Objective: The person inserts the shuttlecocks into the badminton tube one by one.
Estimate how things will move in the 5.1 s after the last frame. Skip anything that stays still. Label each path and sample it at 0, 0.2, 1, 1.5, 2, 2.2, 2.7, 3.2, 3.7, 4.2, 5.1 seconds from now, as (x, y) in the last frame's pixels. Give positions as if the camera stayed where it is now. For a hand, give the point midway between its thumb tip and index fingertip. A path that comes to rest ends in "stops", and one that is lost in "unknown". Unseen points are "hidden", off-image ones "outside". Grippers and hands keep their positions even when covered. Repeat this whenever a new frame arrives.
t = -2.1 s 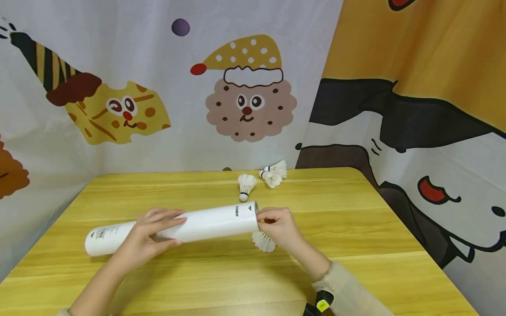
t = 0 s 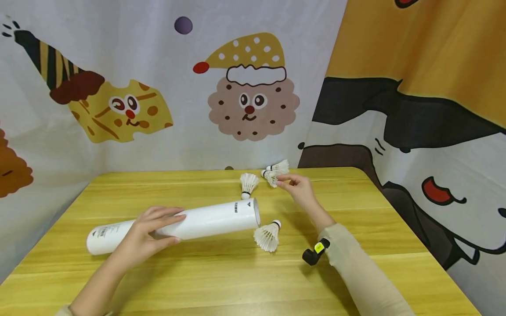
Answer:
white feather shuttlecock: (248, 184) (248, 184) (248, 184) (248, 184) (249, 188) (249, 186) (254, 183) (266, 180) (276, 184) (276, 196) (260, 211)
right hand: (279, 180) (273, 178) (260, 178) (257, 179) (258, 184) (259, 185) (266, 184) (280, 183) (295, 191) (294, 204) (268, 226)

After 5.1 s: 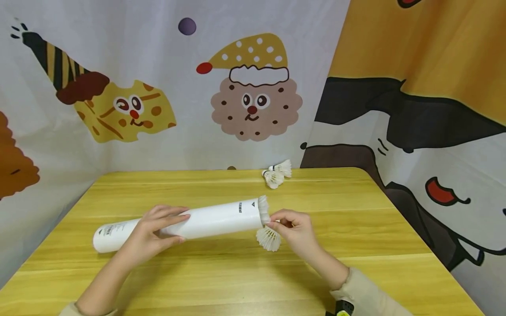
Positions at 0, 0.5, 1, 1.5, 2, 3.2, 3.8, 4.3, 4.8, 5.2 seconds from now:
right hand: (271, 225) (263, 221) (258, 219) (261, 211) (281, 188) (278, 172) (277, 174) (280, 174) (285, 174) (289, 179)

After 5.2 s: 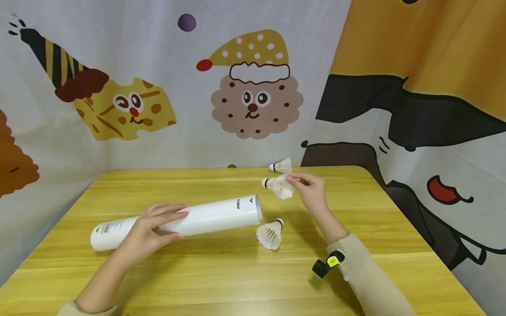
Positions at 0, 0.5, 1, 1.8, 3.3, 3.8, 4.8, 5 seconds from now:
white feather shuttlecock: (278, 185) (280, 200) (270, 209) (261, 212) hidden hidden hidden hidden
right hand: (290, 177) (290, 189) (276, 198) (261, 204) (279, 206) (278, 229) (282, 234) (284, 230)

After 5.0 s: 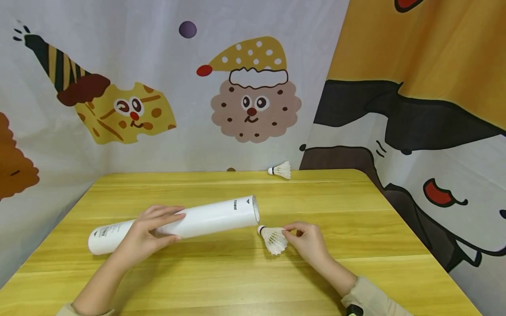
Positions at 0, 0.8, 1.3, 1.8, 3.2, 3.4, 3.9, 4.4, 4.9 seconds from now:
white feather shuttlecock: (274, 239) (284, 218) (271, 211) (263, 214) hidden hidden hidden hidden hidden
right hand: (283, 233) (298, 211) (283, 203) (267, 205) (256, 205) (257, 205) (262, 197) (287, 174) (291, 170)

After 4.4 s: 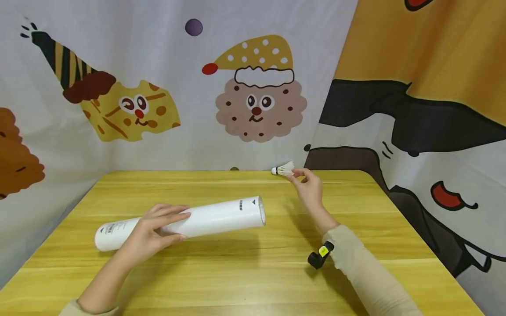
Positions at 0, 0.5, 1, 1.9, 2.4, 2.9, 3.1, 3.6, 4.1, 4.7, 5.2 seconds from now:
white feather shuttlecock: (284, 169) (284, 169) (283, 170) (283, 174) (286, 174) (290, 177) (290, 182) (282, 197) (271, 205) (265, 207) (262, 207)
right hand: (292, 174) (295, 170) (292, 172) (293, 174) (298, 175) (303, 181) (305, 187) (296, 205) (282, 216) (270, 220) (263, 221)

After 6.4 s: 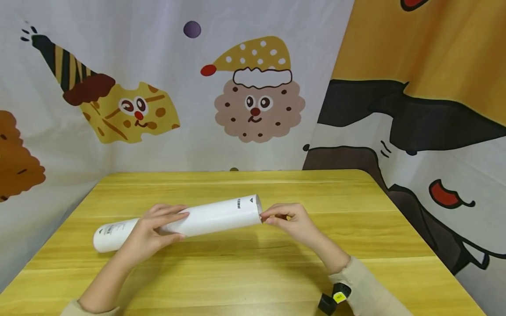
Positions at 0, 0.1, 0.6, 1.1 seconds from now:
white badminton tube: (179, 223) (179, 223) (172, 225) (163, 230)
right hand: (265, 220) (269, 218) (295, 214) (312, 220)

